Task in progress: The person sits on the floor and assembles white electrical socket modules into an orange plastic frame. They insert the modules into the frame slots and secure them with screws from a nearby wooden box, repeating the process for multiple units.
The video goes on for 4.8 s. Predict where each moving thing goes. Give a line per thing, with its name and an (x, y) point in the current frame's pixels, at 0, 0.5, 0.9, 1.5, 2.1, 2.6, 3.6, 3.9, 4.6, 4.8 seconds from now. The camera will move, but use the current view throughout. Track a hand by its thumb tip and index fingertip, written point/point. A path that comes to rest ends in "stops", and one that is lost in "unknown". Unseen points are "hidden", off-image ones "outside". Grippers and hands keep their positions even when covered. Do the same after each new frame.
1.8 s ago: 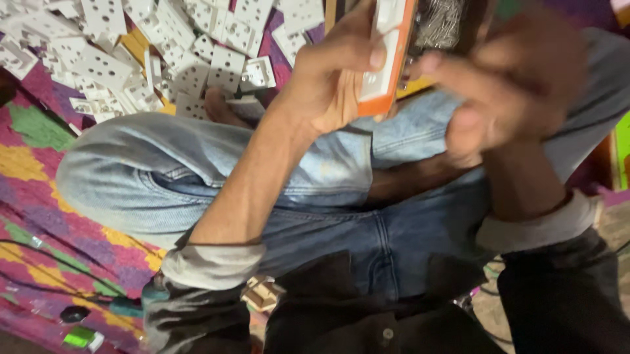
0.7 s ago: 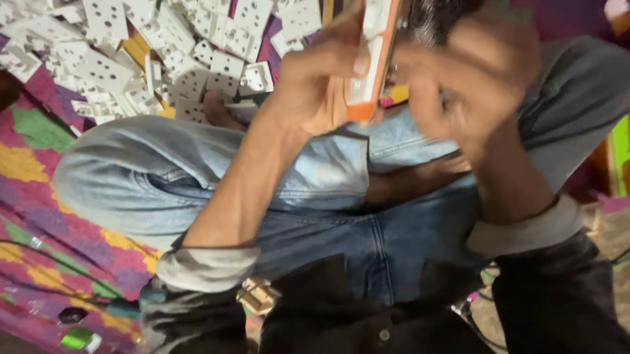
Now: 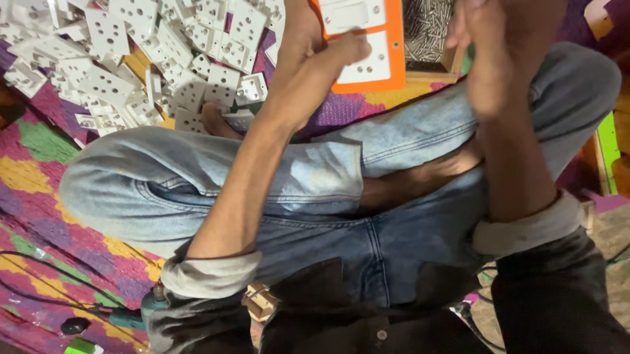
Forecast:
orange faceplate filled with sockets and switches: (360, 25) (384, 20) (403, 19) (402, 23) outside (364, 45) (537, 251) (514, 243) (587, 258) outside
wooden switchboard back box: hidden hidden hidden hidden hidden (593, 236) (593, 236) (593, 236) outside outside
left hand: (363, 44)/(359, 5) (370, 49)/outside (373, 61)/outside (332, 29)/(359, 4) outside (240, 2)/outside (310, 22)/(327, 39) (273, 20)/(288, 28) (253, 16)/(268, 25) (238, 11)/(252, 18)
right hand: outside/(451, 25) outside/(450, 33) outside outside outside unknown

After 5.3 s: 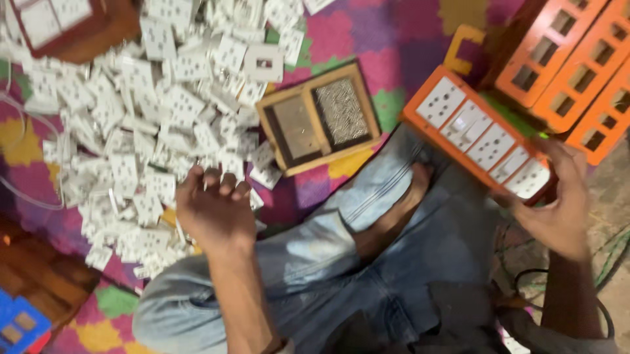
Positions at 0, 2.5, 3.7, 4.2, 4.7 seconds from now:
left hand: (187, 174)/(197, 171) (99, 156)/(112, 142) (196, 212)/(200, 210) (266, 198)/(274, 192) (235, 194)/(244, 180)
right hand: (505, 189)/(544, 141) (521, 96)/(553, 70) (380, 104)/(400, 97) (295, 206)/(306, 195) (269, 274)/(272, 263)

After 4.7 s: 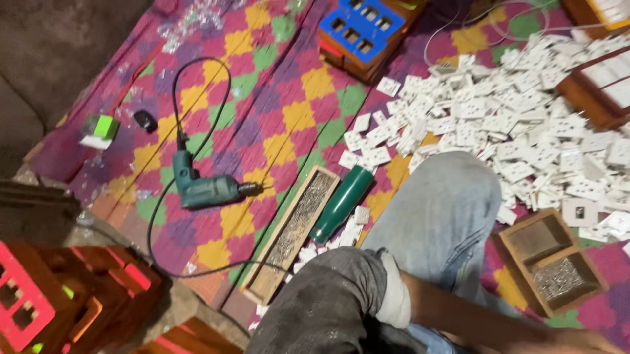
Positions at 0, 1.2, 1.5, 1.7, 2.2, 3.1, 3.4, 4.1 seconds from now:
orange five-slot faceplate: hidden (619, 352) outside (594, 319) (581, 326) outside outside outside
wooden switchboard back box: hidden (620, 304) outside (594, 280) (610, 294) outside outside outside
left hand: (593, 328)/(595, 331) (620, 340)/(602, 323) (626, 340)/(621, 308) (626, 332)/(626, 297) outside outside outside/(621, 349) outside
right hand: (434, 274)/(438, 275) (529, 289)/(544, 279) (585, 343)/(618, 336) outside outside outside outside outside

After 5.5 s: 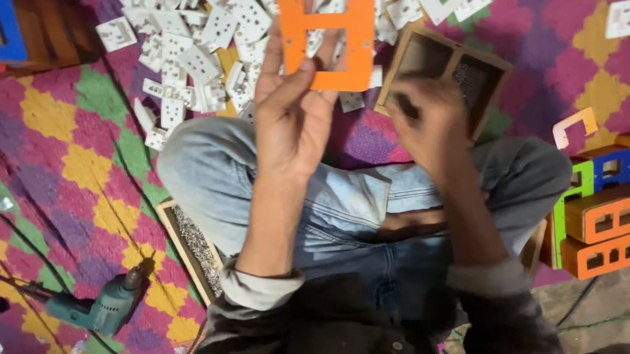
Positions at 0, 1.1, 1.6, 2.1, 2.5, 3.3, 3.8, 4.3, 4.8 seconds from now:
orange five-slot faceplate: (327, 25) (439, 34) (451, 40) (450, 50) (456, 48) (466, 56) (404, 41) (416, 45) (365, 42)
white socket module: hidden (426, 102) (435, 105) (433, 106) (432, 101) (424, 111) (397, 102) (400, 97) (386, 100)
left hand: (309, 70)/(289, 15) (418, 106)/(415, 67) (428, 112)/(428, 72) (416, 116)/(428, 73) (419, 109)/(437, 74) (417, 125)/(441, 87) (379, 99)/(386, 64) (381, 100)/(385, 67) (377, 97)/(369, 56)
right hand: (396, 111)/(404, 92) (486, 106)/(494, 93) (443, 109)/(446, 104) (464, 98)/(468, 97) (433, 123)/(427, 119) (425, 120)/(424, 118) (465, 97)/(473, 85) (464, 94)/(471, 83) (456, 98)/(459, 88)

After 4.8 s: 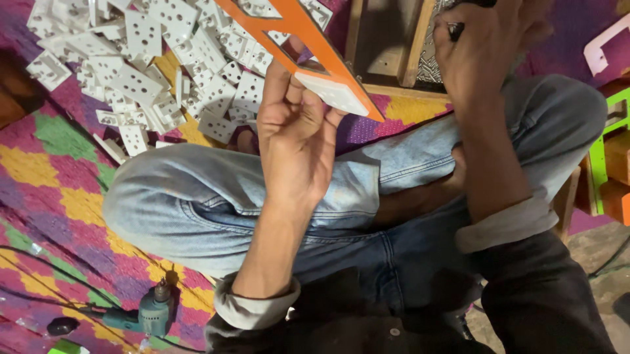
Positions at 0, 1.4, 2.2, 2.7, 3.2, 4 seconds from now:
orange five-slot faceplate: (285, 29) (206, 123) (220, 160) (215, 158) (217, 154) (116, 114)
white socket module: (333, 93) (335, 130) (336, 145) (333, 145) (333, 142) (251, 118)
left hand: (319, 94)/(298, 44) (312, 98)/(334, 65) (313, 115)/(353, 92) (313, 105)/(350, 49) (307, 106)/(357, 50) (186, 104)/(218, 90)
right hand: (447, 42)/(449, 29) (426, 39)/(436, 41) (363, 125)/(370, 112) (356, 134)/(360, 115) (354, 137)/(359, 118) (348, 114)/(338, 78)

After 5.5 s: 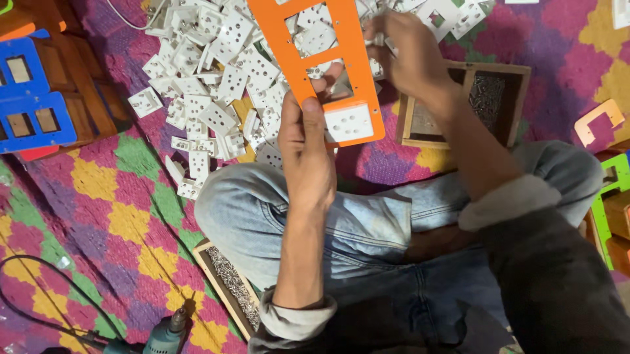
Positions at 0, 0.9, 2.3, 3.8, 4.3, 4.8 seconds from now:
orange five-slot faceplate: (313, 39) (398, 52) (418, 67) (408, 62) (363, 72) (359, 61)
white socket module: (348, 123) (397, 131) (412, 130) (398, 147) (364, 153) (373, 149)
white rocker switch module: hidden (396, 100) (413, 103) hidden (360, 123) (367, 120)
left hand: (309, 101)/(322, 84) (377, 107)/(384, 87) (391, 108)/(401, 95) (373, 132)/(378, 115) (342, 133)/(349, 123) (348, 126)/(359, 109)
right hand: (373, 40)/(378, 26) (457, 70)/(465, 64) (482, 76)/(479, 77) (399, 118)/(393, 115) (484, 84)/(484, 86) (445, 111)/(442, 104)

